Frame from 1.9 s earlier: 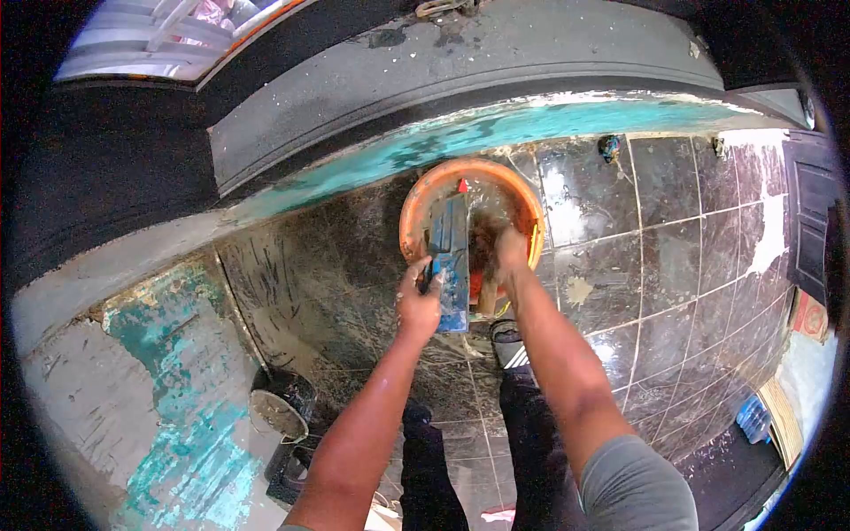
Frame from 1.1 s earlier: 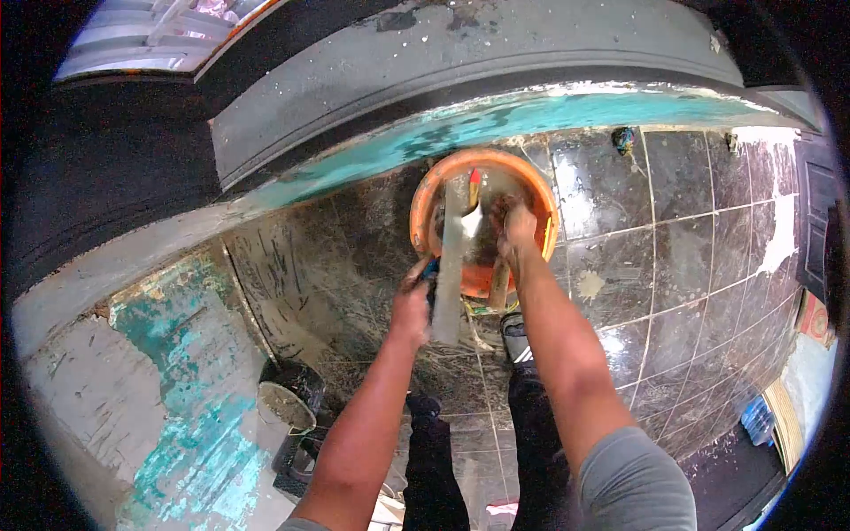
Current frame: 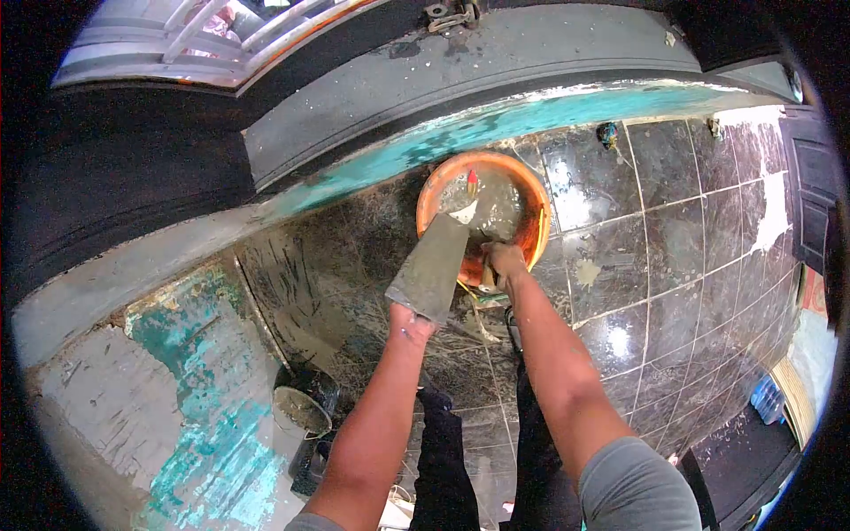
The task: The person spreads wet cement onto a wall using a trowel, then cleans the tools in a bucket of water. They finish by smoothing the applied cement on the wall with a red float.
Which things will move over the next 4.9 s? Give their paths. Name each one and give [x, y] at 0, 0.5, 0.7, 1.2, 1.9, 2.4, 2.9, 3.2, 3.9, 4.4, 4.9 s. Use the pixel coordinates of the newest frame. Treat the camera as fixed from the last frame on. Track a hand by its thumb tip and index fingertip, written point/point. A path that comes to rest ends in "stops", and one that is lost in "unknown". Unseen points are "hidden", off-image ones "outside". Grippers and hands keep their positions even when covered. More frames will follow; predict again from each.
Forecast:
large steel finishing trowel with blue handle: [429, 265] [429, 255] [427, 260] [456, 271] hidden hidden [479, 262] [479, 262] [461, 251] [447, 237] [426, 256]
wooden-handled masonry trowel: [489, 263] [504, 238] [495, 247] [497, 258] hidden hidden hidden hidden [504, 251] stops
red float with wooden handle: hidden hidden hidden hidden [298, 407] [310, 392] [328, 379] [357, 325] [356, 288] [409, 274] [420, 320]
dark cement-stained bucket: [304, 405] [304, 405] [304, 405] [304, 405] [304, 405] [304, 405] [323, 394] [350, 353] [342, 282] stops
left hand: [414, 269]/[427, 258] [406, 266]/[418, 254] [409, 270]/[417, 258] [446, 287]/[453, 280] [318, 397]/[320, 395] [312, 389]/[316, 388] [330, 370]/[337, 367] [354, 323]/[361, 317] [342, 296]/[354, 284] [392, 283]/[406, 270] [398, 327]/[416, 313]
right hand: [480, 251]/[481, 256] [501, 281]/[503, 265] [489, 263]/[494, 255] [501, 279]/[513, 262] [493, 363]/[499, 356] [414, 414]/[423, 406] [415, 424]/[423, 416] [430, 420]/[436, 413] [474, 294]/[483, 283] [494, 272]/[501, 242] [457, 237]/[456, 236]

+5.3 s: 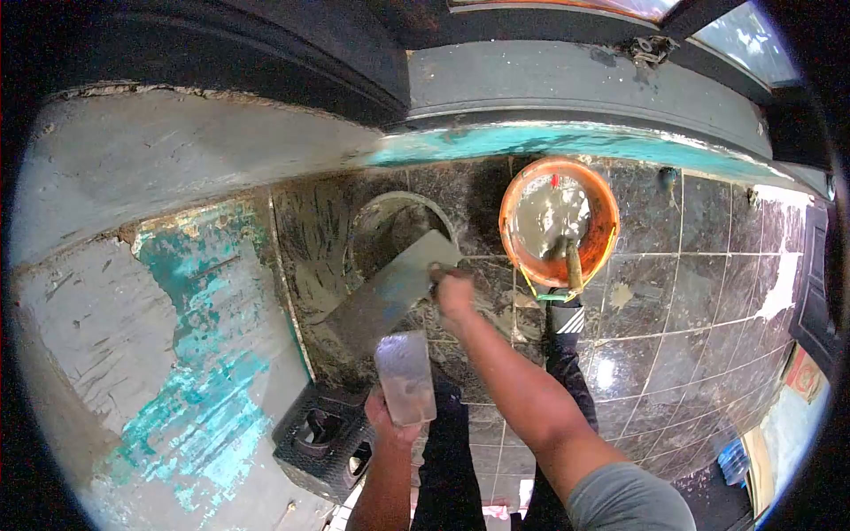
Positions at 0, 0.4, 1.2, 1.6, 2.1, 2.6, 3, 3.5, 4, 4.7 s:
large steel finishing trowel with blue handle: [392, 288] [391, 260] stops
paintbrush with red-tipped handle: [554, 185] [554, 185] [571, 206] [564, 211] [584, 224] [562, 231] [575, 248] [576, 232] [560, 257] [570, 254]
red float with wooden handle: [405, 377] [396, 366] [511, 278] [523, 250] [535, 244] [520, 240] [521, 236] [535, 240] [526, 232] [526, 225]
left hand: [381, 379]/[395, 368] [374, 366]/[389, 354] [493, 271]/[507, 268] [506, 243]/[520, 242] [531, 237]/[524, 223] [512, 232]/[517, 232] [511, 224]/[523, 222] [515, 224]/[533, 225] [505, 227]/[523, 224] [528, 228]/[533, 226]
right hand: [432, 268]/[432, 269] [439, 258]/[442, 252] [561, 202]/[568, 202] [567, 209]/[569, 212] [597, 221]/[594, 225] [561, 228]/[565, 232] [579, 262]/[579, 257] [567, 261]/[570, 254] [561, 268]/[565, 267] [584, 267]/[584, 265]

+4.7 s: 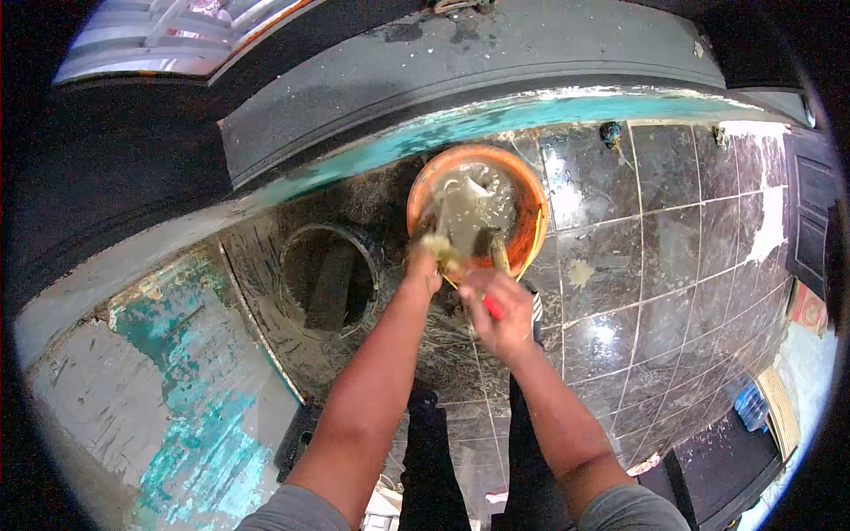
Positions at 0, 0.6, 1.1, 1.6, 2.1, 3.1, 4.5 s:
wooden-handled masonry trowel: [497, 248] [491, 230] [521, 221] [463, 269] [473, 262] [471, 264] [501, 237]
paintbrush with red-tipped handle: [456, 268] [471, 237] hidden hidden hidden hidden hidden
red float with wooden handle: [433, 231] [418, 249] [433, 243] [438, 240] [425, 236] [451, 235] [452, 245]
left hand: [437, 233]/[446, 228] [396, 247]/[412, 240] [414, 239]/[429, 232] [426, 222]/[443, 215] [416, 223]/[429, 219] [433, 221]/[453, 219] [438, 236]/[445, 227]
right hand: [475, 280]/[477, 277] [485, 240]/[488, 216] [537, 305]/[544, 267] [497, 347]/[497, 306] [497, 345]/[502, 304] [503, 335]/[511, 297] [518, 296]/[523, 269]

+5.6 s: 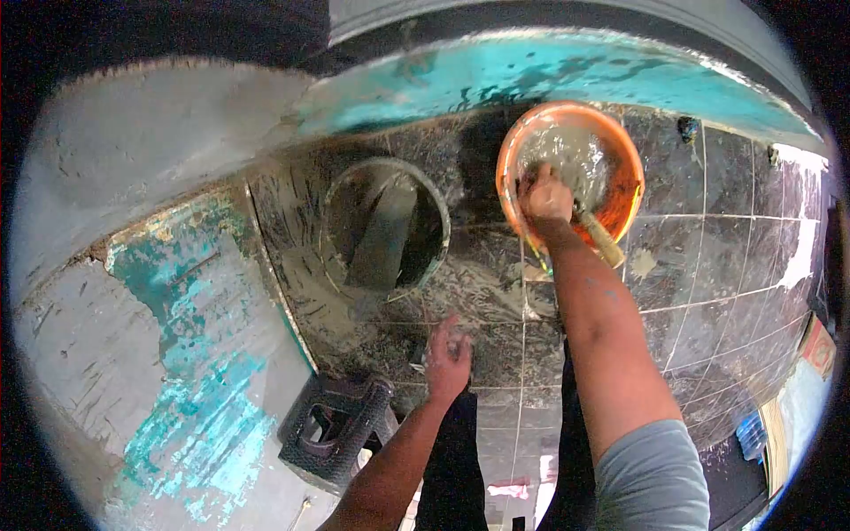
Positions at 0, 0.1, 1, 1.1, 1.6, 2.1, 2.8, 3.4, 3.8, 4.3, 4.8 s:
red float with wooden handle: [538, 181] [538, 177] [551, 167] [551, 168] [567, 157] [605, 189] [93, 490] hidden hidden hidden hidden
left hand: [465, 338]/[452, 316] [449, 365]/[438, 346] [481, 391]/[471, 375] [477, 396]/[468, 380] [469, 410]/[458, 395] [405, 441]/[394, 425] unknown
right hand: [527, 178]/[544, 171] [530, 172]/[547, 167] [550, 165]/[562, 150] [550, 162]/[559, 150] [562, 178]/[577, 144] [621, 184]/[617, 175] unknown

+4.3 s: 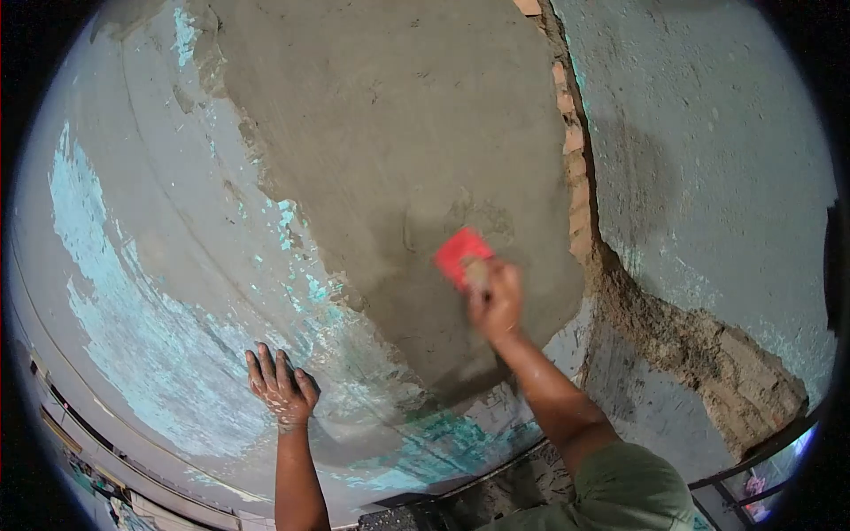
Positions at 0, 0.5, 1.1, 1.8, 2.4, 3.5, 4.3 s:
red float with wooden handle: [467, 262] [438, 274] [482, 324] [472, 286] [469, 185] [525, 233] [522, 279]
right hand: [464, 276]/[471, 252] [444, 307]/[449, 289] [473, 342]/[476, 329] [478, 300]/[477, 284] [469, 217]/[475, 196] [521, 247]/[523, 235] [507, 300]/[515, 293]

